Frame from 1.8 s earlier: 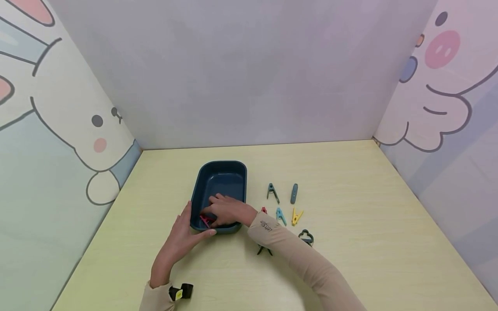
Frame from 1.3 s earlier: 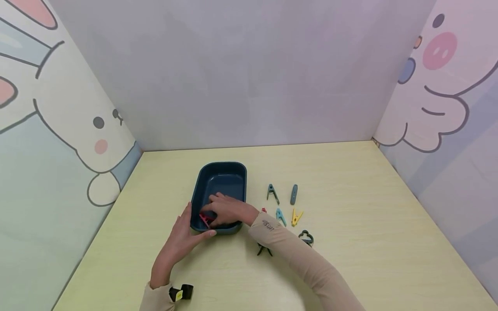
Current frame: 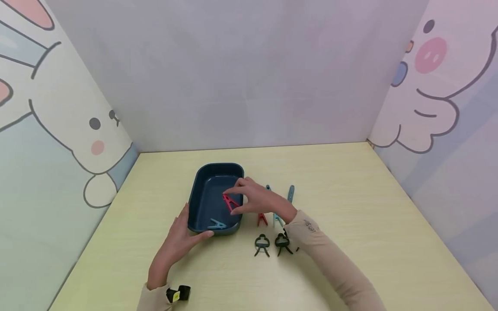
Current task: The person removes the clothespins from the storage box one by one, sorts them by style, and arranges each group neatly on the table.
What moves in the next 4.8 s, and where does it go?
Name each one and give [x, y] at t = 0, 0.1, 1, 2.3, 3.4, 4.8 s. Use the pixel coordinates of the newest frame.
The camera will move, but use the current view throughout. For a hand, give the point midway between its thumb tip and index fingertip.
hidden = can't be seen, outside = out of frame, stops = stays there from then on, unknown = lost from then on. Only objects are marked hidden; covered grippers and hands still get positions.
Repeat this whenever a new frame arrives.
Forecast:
red clothespin: [230, 202] [235, 202] [281, 202] [309, 213] stops
right hand: [227, 207] [232, 206] [280, 206] [309, 217] [302, 207] [226, 208]

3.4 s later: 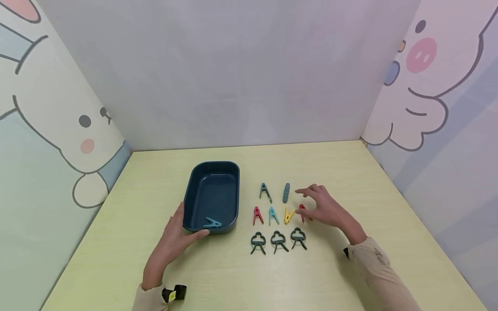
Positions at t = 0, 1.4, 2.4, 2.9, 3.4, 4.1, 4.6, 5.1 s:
right hand: [297, 205] [222, 207] [211, 223] stops

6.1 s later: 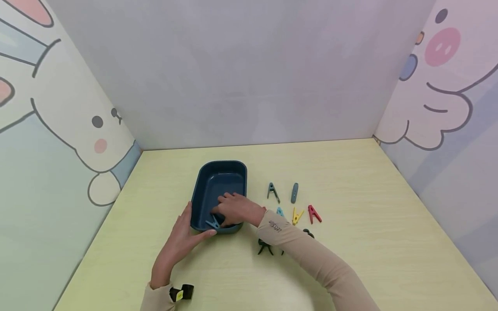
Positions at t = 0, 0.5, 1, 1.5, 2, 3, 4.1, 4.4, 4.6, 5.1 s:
light blue clothespin: [214, 223] [214, 223] [216, 215] [231, 204] [264, 199] [318, 207] [329, 215] stops
right hand: [214, 224] [214, 224] [216, 216] [233, 205] [267, 200] [324, 208] [333, 217] stops

